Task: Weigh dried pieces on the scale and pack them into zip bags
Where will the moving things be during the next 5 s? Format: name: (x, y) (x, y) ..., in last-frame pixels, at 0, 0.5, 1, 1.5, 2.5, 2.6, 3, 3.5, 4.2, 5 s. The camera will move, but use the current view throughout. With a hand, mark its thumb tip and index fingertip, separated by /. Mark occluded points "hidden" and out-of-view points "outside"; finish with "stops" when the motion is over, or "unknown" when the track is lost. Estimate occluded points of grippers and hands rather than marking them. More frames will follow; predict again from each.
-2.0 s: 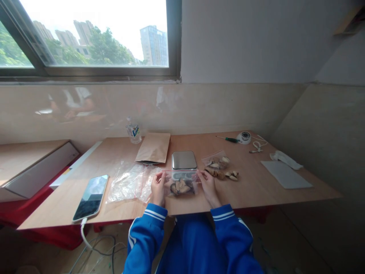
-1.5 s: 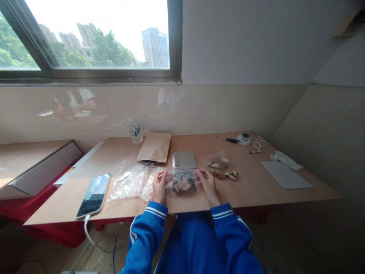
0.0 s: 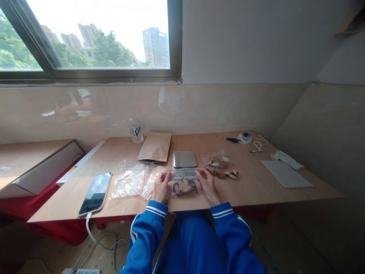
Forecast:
left hand: (171, 173)/(171, 174) (171, 173)/(172, 174) (173, 175)/(173, 174) (175, 175)/(175, 175) (179, 177)/(178, 176) (179, 178)/(179, 176) (179, 178)/(179, 178) (181, 179)/(181, 178) (179, 177)/(179, 178) (173, 175)/(174, 179)
right hand: (196, 172)/(196, 172) (196, 173)/(195, 172) (195, 173)/(195, 173) (195, 174)/(194, 173) (193, 176)/(192, 175) (192, 177)/(191, 176) (191, 177)/(191, 177) (189, 180)/(187, 178) (183, 177)/(183, 179) (181, 175)/(179, 177)

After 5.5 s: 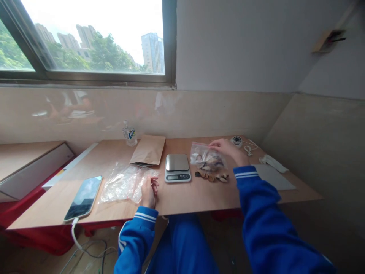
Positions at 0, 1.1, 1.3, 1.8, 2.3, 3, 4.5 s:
dark brown dried piece: (201, 174) (177, 161) stops
tan curled dried piece: (212, 178) (189, 165) (185, 163) (175, 166) stops
pale and brown dried pieces: (222, 177) (222, 177) (222, 177) (219, 177) (192, 162) (177, 159) (177, 159)
left hand: (150, 176)/(156, 179) (154, 177)/(160, 182) (154, 177)/(160, 182) (155, 178)/(160, 184) (155, 177)/(162, 184) (177, 178)/(177, 168) (148, 163)/(148, 164)
right hand: (209, 149)/(209, 150) (180, 160)/(179, 158) (183, 161)/(182, 157) (214, 176)/(215, 171) (191, 164)/(190, 163) (215, 190)/(212, 184) (222, 182)/(220, 185)

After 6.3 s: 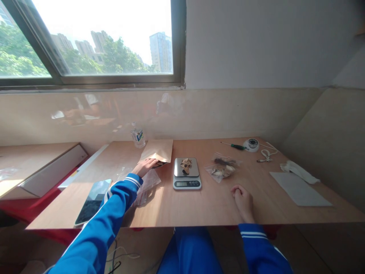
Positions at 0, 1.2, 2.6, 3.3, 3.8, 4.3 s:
clear zip bag with red seal: (149, 187) (149, 187) (149, 187) (149, 187) (149, 187) (140, 193)
long tan dried piece: (159, 162) (181, 169) stops
left hand: (154, 163)/(159, 161) (171, 173)/(178, 170) (161, 171)/(159, 168) (151, 170)/(153, 170) (150, 182)/(151, 177) (151, 190)/(153, 189)
right hand: (237, 191)/(232, 192) (238, 192)/(233, 192) (238, 192)/(233, 192) (238, 192)/(233, 192) (238, 192)/(233, 193) (223, 191)/(220, 193)

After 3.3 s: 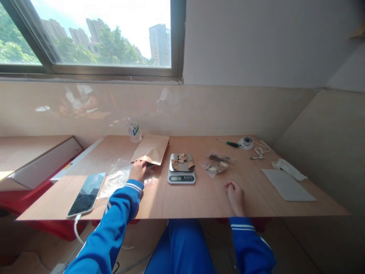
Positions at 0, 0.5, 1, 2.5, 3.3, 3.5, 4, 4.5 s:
clear zip bag with red seal: (145, 177) (145, 177) (139, 181) (167, 185) (170, 190) (170, 187) (170, 188) (166, 189)
tan curled dried piece: (190, 164) (190, 164) (190, 164) (190, 164) (191, 165) (193, 166) (170, 181) hidden
left hand: (145, 164)/(147, 164) (144, 175)/(146, 171) (145, 183)/(146, 183) (164, 182)/(167, 192) (159, 179)/(159, 193) (159, 178)/(160, 191) (159, 178)/(160, 191) (156, 179)/(157, 192)
right hand: (229, 187)/(225, 187) (229, 187)/(225, 187) (215, 185)/(212, 188) (163, 185)/(166, 190) (189, 165)/(189, 161) (191, 166)/(190, 162) (177, 162)/(175, 163) (176, 170)/(174, 168)

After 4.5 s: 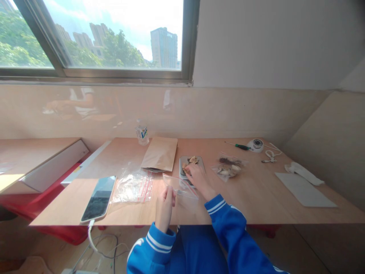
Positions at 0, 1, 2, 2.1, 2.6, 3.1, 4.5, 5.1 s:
clear zip bag with red seal: (182, 194) (182, 196) (184, 198) (184, 198) (184, 198) (185, 203) (189, 190) (189, 194)
dark brown dried piece: (194, 160) (195, 163) (179, 191) (179, 191) (179, 190) (178, 194) hidden hidden
pale and brown dried pieces: (191, 161) (191, 161) (196, 161) (196, 162) (187, 160) (180, 188) hidden hidden
left hand: (173, 184)/(174, 198) (172, 186)/(175, 199) (173, 191)/(174, 206) (174, 191)/(174, 207) (173, 191)/(175, 206) (173, 192)/(174, 206) (170, 180)/(172, 180) (171, 184)/(174, 184)
right hand: (188, 173)/(186, 171) (198, 159)/(194, 156) (195, 165)/(195, 162) (195, 165)/(196, 163) (182, 164)/(182, 161) (178, 172)/(179, 177) (211, 181)/(211, 178) (206, 183)/(202, 184)

